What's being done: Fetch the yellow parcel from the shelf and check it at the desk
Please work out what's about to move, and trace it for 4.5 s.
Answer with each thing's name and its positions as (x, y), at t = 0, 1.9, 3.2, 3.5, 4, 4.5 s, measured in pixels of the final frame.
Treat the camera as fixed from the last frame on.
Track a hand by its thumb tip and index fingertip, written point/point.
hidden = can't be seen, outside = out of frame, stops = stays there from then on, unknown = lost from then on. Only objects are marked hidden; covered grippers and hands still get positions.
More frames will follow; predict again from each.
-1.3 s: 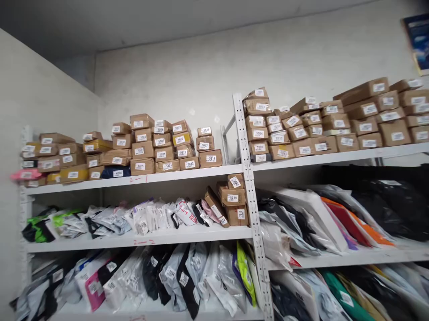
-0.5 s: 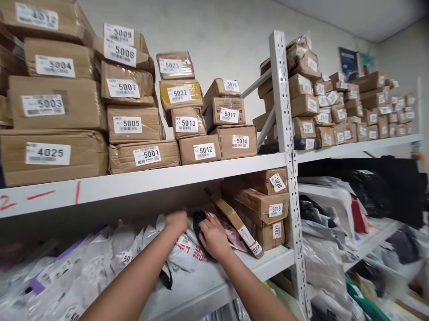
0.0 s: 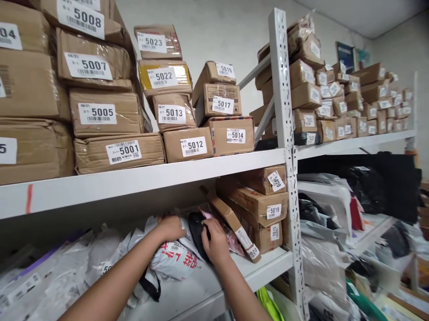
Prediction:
yellow padded parcel: hidden (201, 224) (216, 247) (212, 245) (201, 267) (200, 268)
long flat Philips cardboard box: (234, 226) (234, 226) (234, 226) (238, 221) (230, 216) (235, 218)
white mailer bag with red print: (173, 255) (162, 241) stops
left hand: (182, 232)/(176, 236) (197, 221)/(195, 223) (230, 198)/(226, 193) (221, 197)/(217, 191) (229, 245)/(222, 226) (219, 239)/(222, 234)
right hand: (206, 228)/(200, 225) (213, 231)/(211, 221) (233, 255)/(236, 247) (247, 245)/(256, 245) (243, 242)/(244, 236) (247, 245)/(252, 245)

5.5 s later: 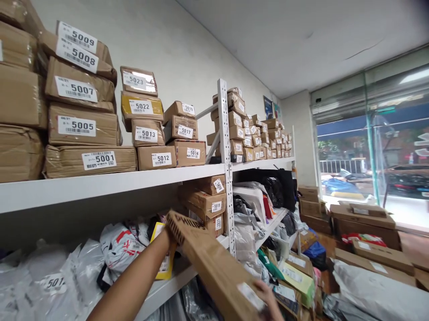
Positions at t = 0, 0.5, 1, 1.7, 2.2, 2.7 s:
yellow padded parcel: (162, 256) (163, 252) (162, 253) (161, 254) (161, 254) (172, 252)
long flat Philips cardboard box: hidden hidden (210, 242) (194, 217) (190, 217) (190, 213)

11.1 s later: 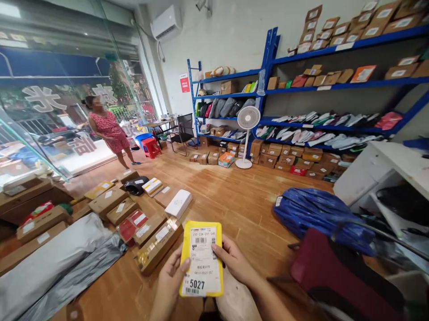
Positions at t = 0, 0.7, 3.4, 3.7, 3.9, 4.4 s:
yellow padded parcel: (202, 259) (208, 144) hidden (156, 115) (156, 115) (160, 114)
left hand: (190, 258)/(188, 250) (204, 139)/(206, 144) unknown
right hand: (211, 246)/(205, 245) (213, 141)/(210, 144) (165, 117)/(166, 120) (162, 120)/(163, 122) (162, 121)/(163, 122) (168, 122)/(168, 122)

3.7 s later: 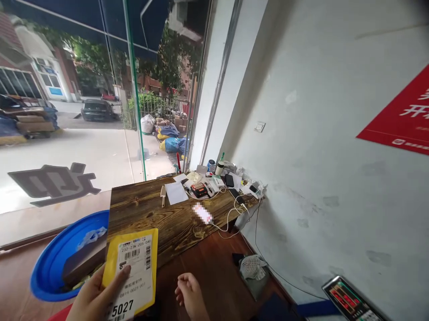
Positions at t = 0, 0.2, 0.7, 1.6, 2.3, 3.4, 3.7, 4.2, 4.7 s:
yellow padded parcel: (131, 272) (150, 238) (185, 210) (188, 214) (186, 222) (188, 222) (187, 220) (182, 233) (158, 264)
left hand: (139, 257)/(129, 259) (158, 225)/(147, 231) (187, 191)/(181, 200) (193, 196)/(187, 205) (192, 204)/(185, 210) (192, 203)/(185, 214) (192, 202)/(185, 212) (183, 220)/(181, 222) (164, 252)/(156, 259)
right hand: (176, 277)/(178, 280) (180, 254)/(181, 256) (209, 220)/(209, 221) (209, 214)/(208, 217) (210, 217)/(208, 217) (209, 216)/(208, 217) (209, 216)/(208, 217) (211, 221)/(208, 216) (211, 221)/(209, 217)

